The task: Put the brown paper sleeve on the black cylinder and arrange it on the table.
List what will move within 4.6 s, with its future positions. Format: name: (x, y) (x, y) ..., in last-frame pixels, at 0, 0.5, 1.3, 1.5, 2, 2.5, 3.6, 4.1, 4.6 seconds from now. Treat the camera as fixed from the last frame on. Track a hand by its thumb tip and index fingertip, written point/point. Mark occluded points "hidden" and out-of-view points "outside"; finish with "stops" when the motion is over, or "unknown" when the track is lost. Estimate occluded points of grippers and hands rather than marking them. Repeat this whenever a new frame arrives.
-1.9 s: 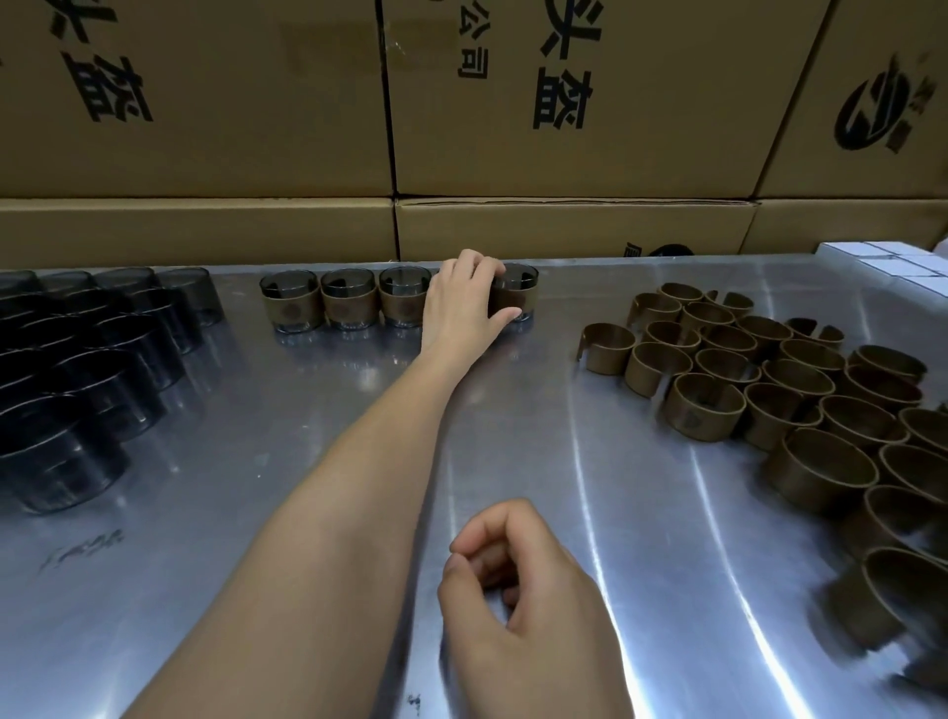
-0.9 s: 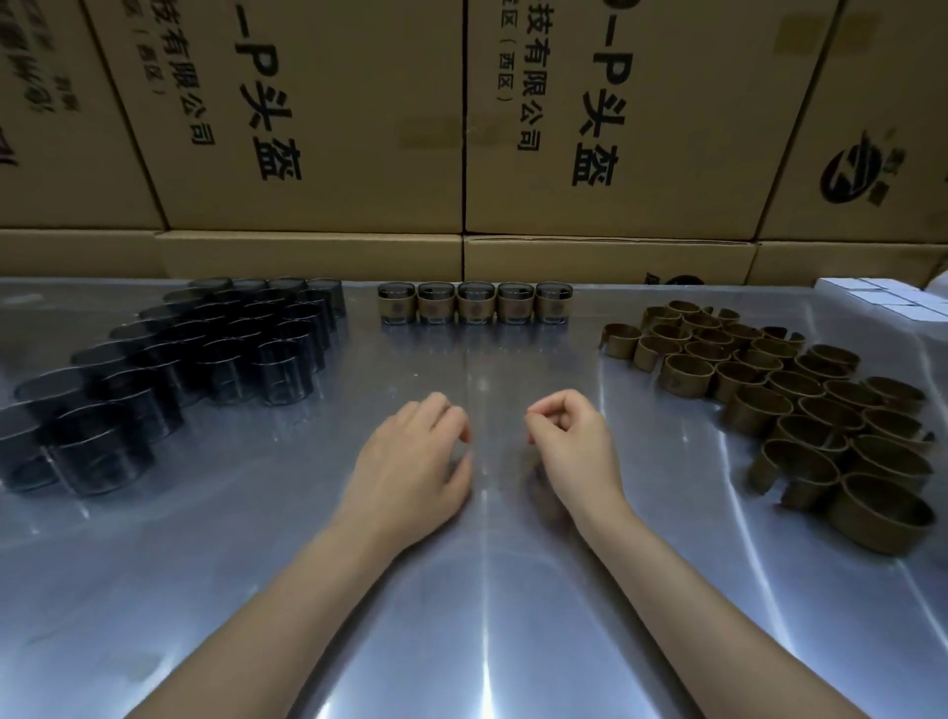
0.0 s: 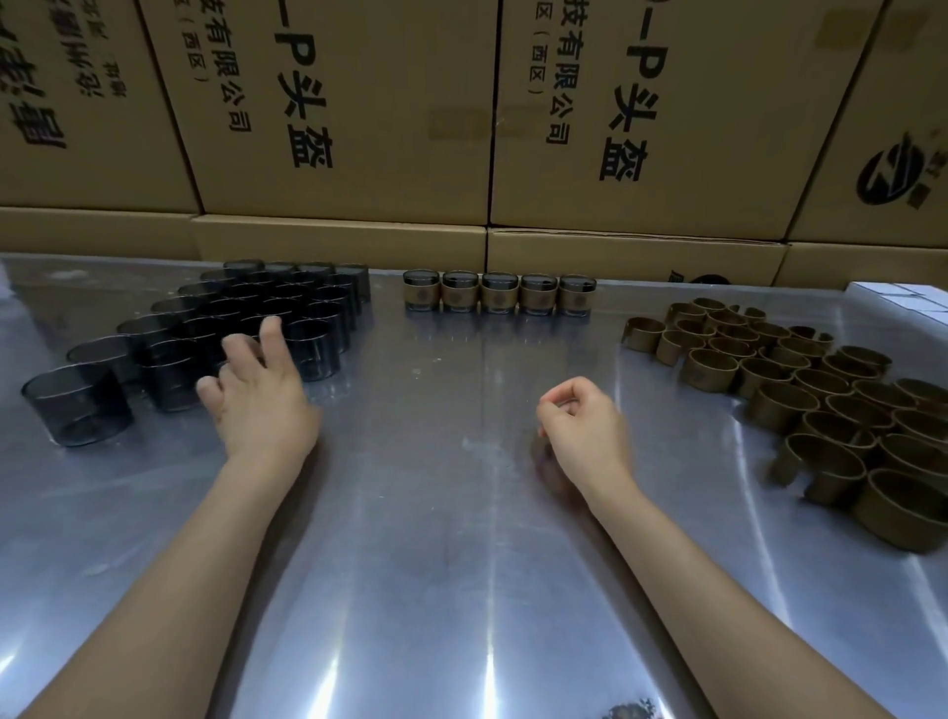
smoky black glass cylinder: (252, 371) (497, 405) (520, 393) (512, 397) (508, 396) (532, 384) (520, 390) (507, 394) (518, 391)
left hand: (283, 403)/(264, 321) (506, 433)/(508, 336) (542, 411)/(514, 369) (545, 399)/(498, 372) (486, 356)/(498, 371) (536, 395)/(524, 356) (469, 356)/(499, 352) (503, 345)/(519, 381) (549, 400)/(539, 373)
right hand: (546, 404)/(540, 406) (502, 410)/(512, 376) (502, 426)/(507, 373) (492, 440)/(493, 373) (484, 447)/(497, 373) (505, 420)/(517, 364) (480, 425)/(527, 364) (498, 431)/(508, 363) (507, 433)/(518, 367)

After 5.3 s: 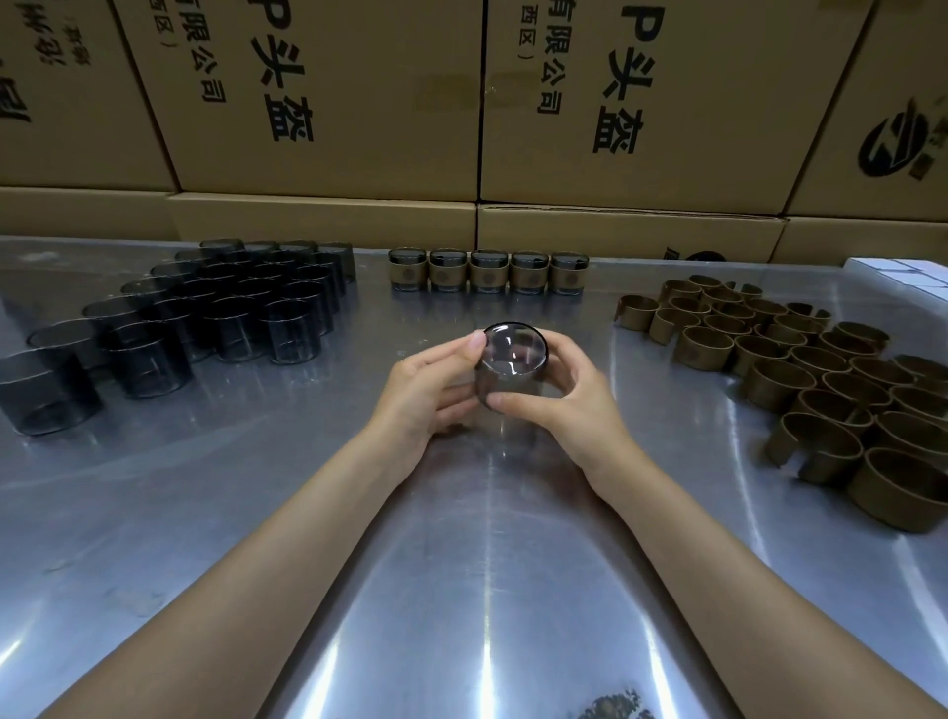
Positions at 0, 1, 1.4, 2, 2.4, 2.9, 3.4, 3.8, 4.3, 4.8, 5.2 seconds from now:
smoky black glass cylinder: (511, 365) (504, 351) (517, 356) (530, 373) (529, 381) (509, 369) (525, 385) stops
brown paper sleeve: (812, 446) (812, 446) (812, 446) (812, 446) (812, 446) (812, 446) (812, 446) (820, 449) (692, 399) (650, 373) (539, 360)
left hand: (488, 332)/(504, 334) (508, 365)/(496, 334) (499, 320)/(513, 334) (511, 402)/(511, 331) (516, 346)/(522, 376) (493, 364)/(465, 300) (521, 388)/(505, 339) (475, 334)/(495, 337) (471, 330)/(498, 337) (474, 330)/(499, 337) (526, 333)/(530, 330)
right hand: (487, 405)/(510, 340) (544, 320)/(530, 331) (525, 382)/(531, 320) (539, 332)/(514, 346) (539, 381)/(523, 336) (503, 378)/(508, 343) (512, 409)/(528, 358) (690, 372)/(727, 346) (633, 396)/(611, 356) (610, 368)/(641, 336) (500, 370)/(523, 308)

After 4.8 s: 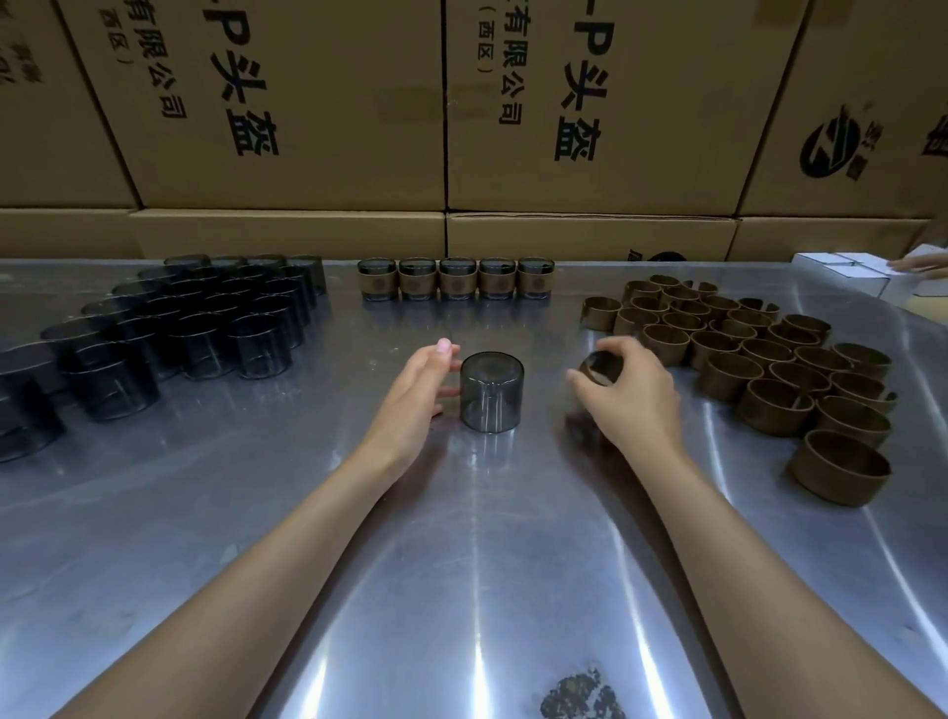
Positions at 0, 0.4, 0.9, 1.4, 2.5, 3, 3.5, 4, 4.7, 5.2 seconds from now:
smoky black glass cylinder: (490, 391) (490, 391) (490, 391) (487, 392) (481, 381) (489, 384) (479, 365) (488, 363) (489, 419) (487, 418)
brown paper sleeve: (607, 371) (495, 363) (496, 356) (488, 367) (480, 343) (485, 342) (481, 349) (486, 361) (487, 397) (485, 401)
left hand: (439, 337)/(464, 342) (485, 337)/(491, 335) (481, 351)/(484, 338) (494, 371)/(497, 357) (458, 334)/(505, 344) (452, 338)/(484, 354) (455, 336)/(455, 327) (456, 343)/(503, 358) (441, 316)/(454, 396) (448, 322)/(455, 398)
right hand: (573, 367)/(601, 335) (465, 375)/(484, 314) (511, 347)/(498, 316) (514, 352)/(488, 339) (497, 343)/(497, 334) unknown

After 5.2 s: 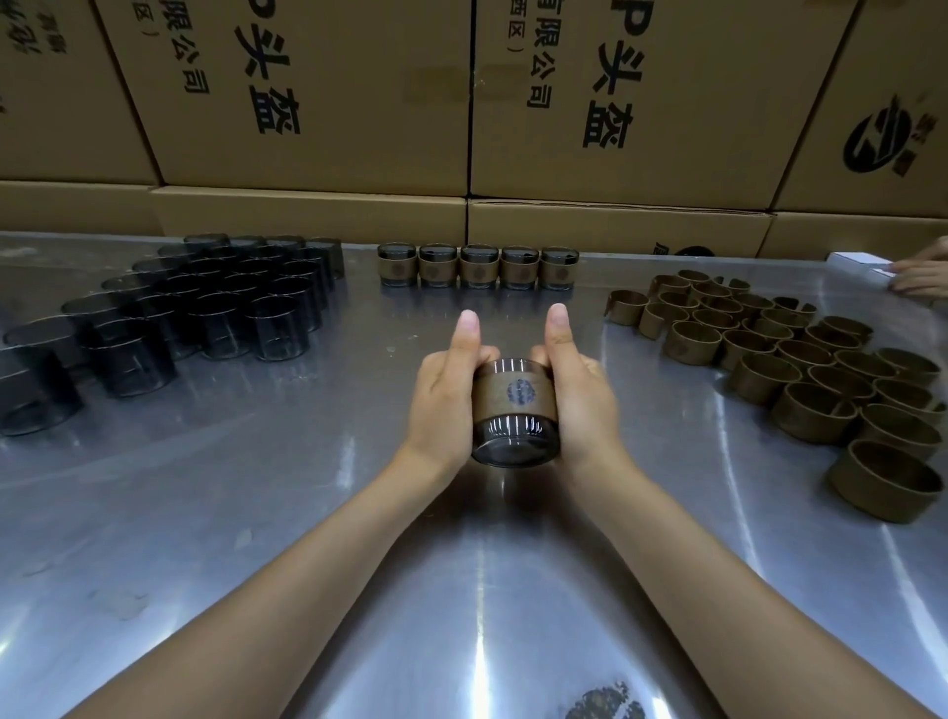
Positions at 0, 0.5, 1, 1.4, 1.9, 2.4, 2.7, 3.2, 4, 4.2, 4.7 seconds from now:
smoky black glass cylinder: (514, 412) (484, 368) (396, 287) (390, 274) stops
brown paper sleeve: (514, 394) (484, 374) (396, 290) (391, 277) stops
smoky black glass cylinder: (279, 328) (279, 328) (279, 328) (279, 328) (279, 328) (276, 321) (292, 322) (488, 379) (481, 380) (477, 388) (502, 361)
left hand: (475, 310)/(480, 390) (507, 395)/(482, 351) (417, 299)/(375, 265) (407, 287)/(369, 259) (405, 289)/(352, 258) (331, 327)/(294, 292) (319, 319)/(309, 302) (496, 386)/(503, 374) (522, 375)/(483, 350) (485, 339)/(478, 356) (486, 363)/(495, 333)
right hand: (544, 305)/(543, 384) (542, 334)/(516, 350) (519, 369)/(509, 371) (514, 377)/(505, 375) (519, 378)/(508, 371) (520, 379)/(505, 378) (523, 373)/(507, 373) (474, 409)/(487, 382) (452, 423)/(481, 366) (442, 434)/(479, 371) (464, 402)/(499, 358)

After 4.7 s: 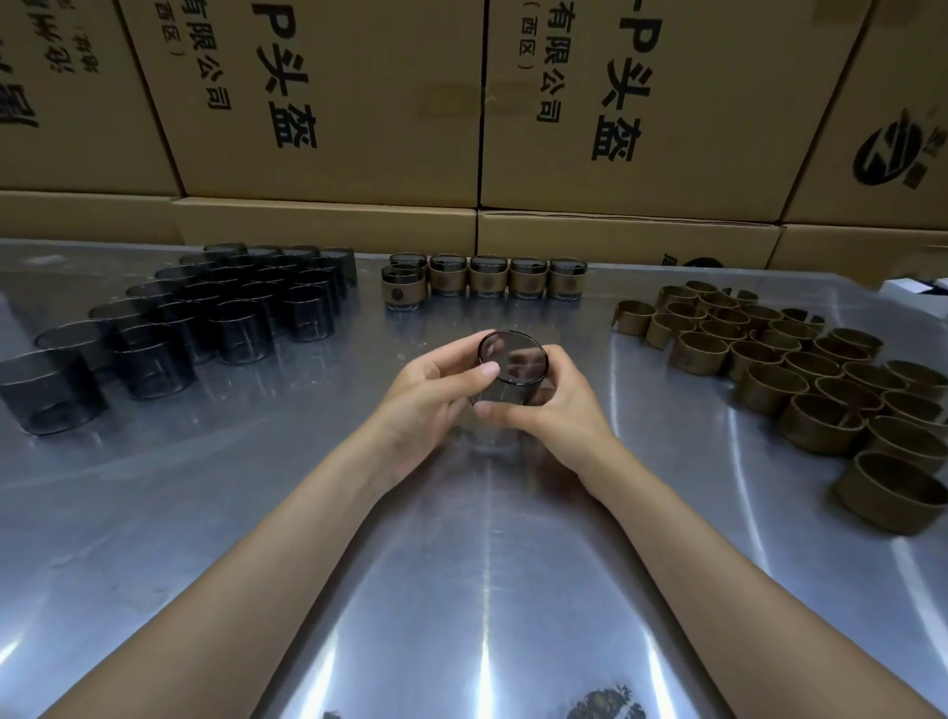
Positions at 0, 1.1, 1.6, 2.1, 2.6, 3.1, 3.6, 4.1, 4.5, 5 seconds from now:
smoky black glass cylinder: (510, 369) (521, 358) (498, 369) (542, 356) (492, 375) (510, 367) (510, 365) (507, 374) (511, 367) (515, 370)
left hand: (494, 371)/(502, 341) (551, 393)/(516, 315) (507, 323)/(504, 328) (527, 371)/(523, 321) (487, 320)/(478, 340) (476, 330)/(499, 346) (510, 393)/(487, 327) (492, 354)/(497, 359) (510, 413)/(503, 340) (523, 400)/(506, 348)
right hand: (471, 409)/(506, 366) (548, 308)/(478, 378) (519, 322)/(462, 380) (551, 323)/(494, 372) (496, 346)/(457, 366) (498, 382)/(509, 325) (522, 338)/(507, 349) (518, 394)/(515, 330) (528, 338)/(507, 351) (528, 392)/(523, 332)

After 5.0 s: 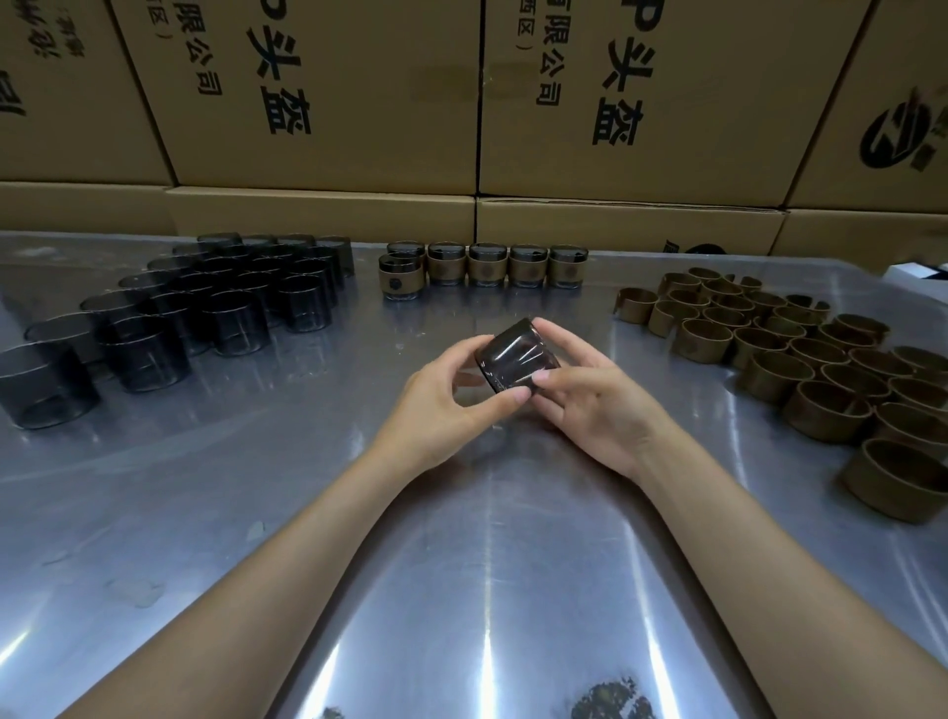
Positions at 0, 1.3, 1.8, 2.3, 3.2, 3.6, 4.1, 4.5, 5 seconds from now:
smoky black glass cylinder: (515, 359) (520, 388) (519, 387) (518, 389) (518, 388) (518, 388) (528, 385) (531, 385) (524, 366)
brown paper sleeve: (702, 341) (702, 341) (704, 333) (605, 364) (518, 341) (522, 352) (534, 361) (537, 349) (530, 328)
left hand: (524, 390)/(507, 337) (526, 420)/(502, 373) (529, 420)/(504, 381) (528, 424)/(503, 378) (485, 332)/(507, 306) (498, 341)/(528, 327) (531, 369)/(534, 354) (520, 349)/(547, 353) (498, 315)/(524, 328)
right hand: (530, 382)/(524, 320) (587, 336)/(596, 326) (670, 352)/(676, 335) (578, 366)/(586, 362) (532, 355)/(539, 316) (553, 347)/(525, 322) (554, 345)/(530, 334) (551, 348)/(525, 354) (556, 336)/(518, 340)

